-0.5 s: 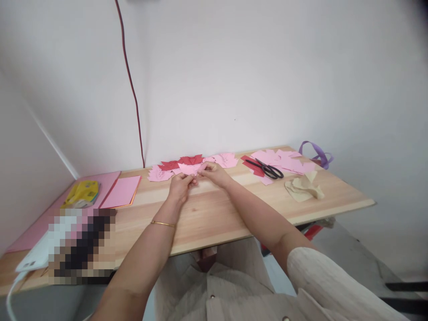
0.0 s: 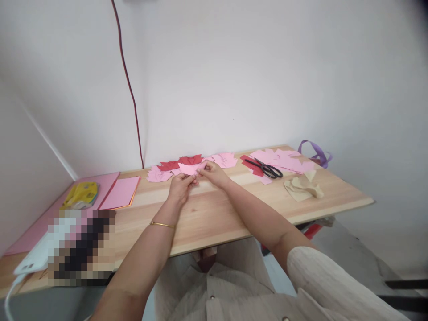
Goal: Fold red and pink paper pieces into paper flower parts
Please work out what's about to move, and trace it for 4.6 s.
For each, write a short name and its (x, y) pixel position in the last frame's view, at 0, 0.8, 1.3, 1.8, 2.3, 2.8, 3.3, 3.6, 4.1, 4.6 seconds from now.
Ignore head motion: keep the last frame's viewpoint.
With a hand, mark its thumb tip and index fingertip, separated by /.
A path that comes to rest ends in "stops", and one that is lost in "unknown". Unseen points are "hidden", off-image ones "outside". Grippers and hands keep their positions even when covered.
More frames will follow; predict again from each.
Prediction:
small pink paper piece: (191, 169) (191, 170) (190, 168) (190, 168) (188, 168) (194, 172) (196, 172) (198, 177) (197, 179) (194, 183)
right hand: (198, 171)/(200, 171) (197, 173)/(199, 170) (195, 173)/(197, 169) (194, 177)/(196, 170) (197, 169)/(195, 167) (195, 179)/(200, 179) (195, 178)/(200, 178) (195, 179)/(195, 176) (195, 178)/(194, 173) (195, 181)/(193, 178)

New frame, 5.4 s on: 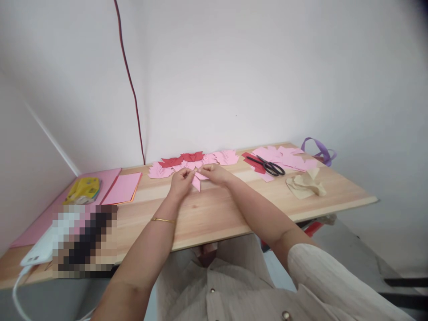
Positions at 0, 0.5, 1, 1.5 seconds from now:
small pink paper piece: (197, 178) (199, 179) (201, 180) (191, 166)
left hand: (195, 173)/(193, 177) (197, 175)/(196, 179) (201, 176)/(198, 178) (187, 167)/(185, 172)

